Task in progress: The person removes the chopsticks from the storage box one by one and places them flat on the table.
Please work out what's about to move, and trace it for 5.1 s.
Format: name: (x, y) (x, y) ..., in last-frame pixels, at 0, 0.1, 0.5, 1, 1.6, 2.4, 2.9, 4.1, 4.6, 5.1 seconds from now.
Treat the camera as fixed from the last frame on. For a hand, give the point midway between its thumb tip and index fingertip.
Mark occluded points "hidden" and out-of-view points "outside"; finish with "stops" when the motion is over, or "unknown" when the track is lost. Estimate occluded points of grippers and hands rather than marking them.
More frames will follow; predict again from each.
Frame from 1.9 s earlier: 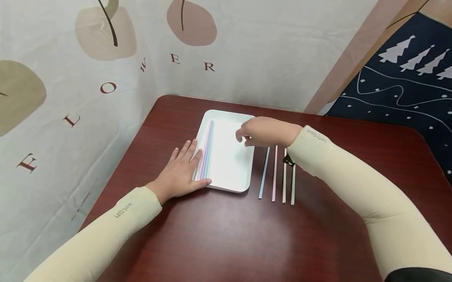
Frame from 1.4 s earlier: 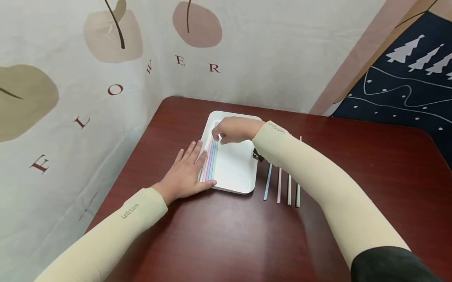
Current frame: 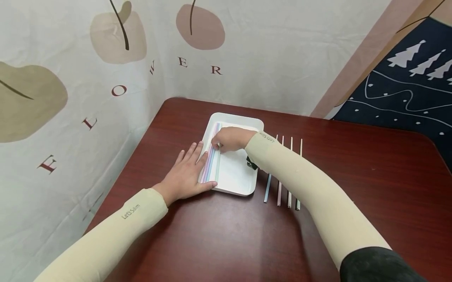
green chopstick: (218, 154) (219, 153) (229, 148) (261, 143) (305, 158) (311, 173) stops
right hand: (213, 150) (214, 149) (224, 144) (258, 140) (300, 156) (306, 171) (305, 169) (220, 151) (212, 148) (211, 148)

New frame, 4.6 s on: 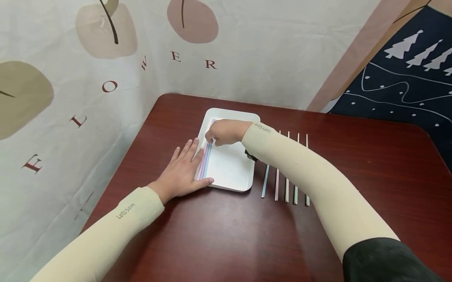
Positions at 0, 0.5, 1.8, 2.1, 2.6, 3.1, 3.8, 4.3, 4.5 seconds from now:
blue chopstick: (210, 150) (211, 150) (233, 144) (252, 143) (282, 148) (304, 159) (318, 166) stops
right hand: (207, 144) (207, 144) (229, 140) (248, 140) (278, 144) (300, 157) (313, 164) stops

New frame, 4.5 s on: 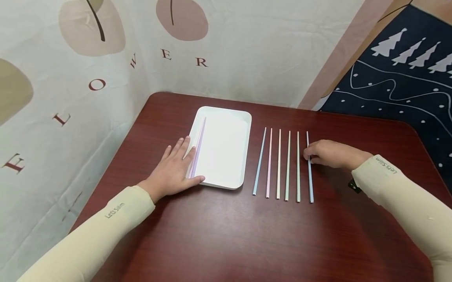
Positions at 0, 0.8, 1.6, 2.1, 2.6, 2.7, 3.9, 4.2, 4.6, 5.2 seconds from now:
purple chopstick: (199, 146) (199, 146) (199, 146) (199, 146) (199, 148) (199, 148) (213, 140) (229, 137) (257, 140) (306, 151)
right hand: (304, 163) (285, 147) (221, 140) (200, 142) (194, 146) (194, 146) (209, 139) (224, 137) (254, 140) (300, 154)

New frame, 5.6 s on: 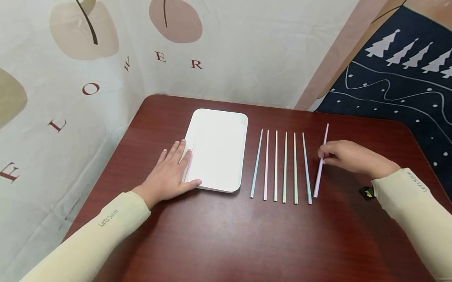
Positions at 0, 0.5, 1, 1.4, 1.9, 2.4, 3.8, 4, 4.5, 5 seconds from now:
purple chopstick: (322, 159) (322, 166) (316, 166) stops
right hand: (316, 162) (318, 169) (313, 168) (311, 168) (303, 156) (262, 141) (188, 145) (187, 146) (189, 147) (191, 146)

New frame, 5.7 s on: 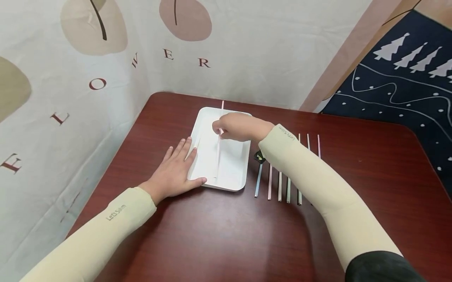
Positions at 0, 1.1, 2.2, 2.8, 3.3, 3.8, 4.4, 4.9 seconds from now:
pink chopstick: (220, 139) (301, 149) (331, 167) stops
right hand: (214, 136) (296, 150) (325, 167) (325, 165) (298, 147) (242, 136) (205, 137) (195, 141)

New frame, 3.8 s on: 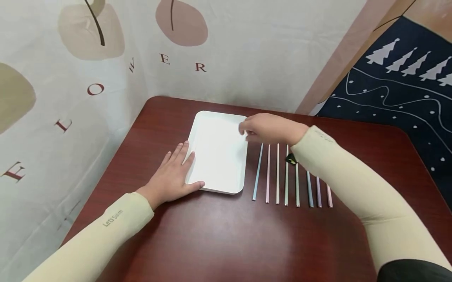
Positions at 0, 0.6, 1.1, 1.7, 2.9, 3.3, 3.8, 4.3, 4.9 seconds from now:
cream chopstick: (194, 152) (194, 152) (194, 152) (195, 151) (222, 141) (252, 143) (287, 150) (314, 155) (337, 168)
right hand: (239, 139) (202, 141) (193, 145) (191, 146) (218, 135) (248, 137) (284, 146) (312, 152) (333, 166)

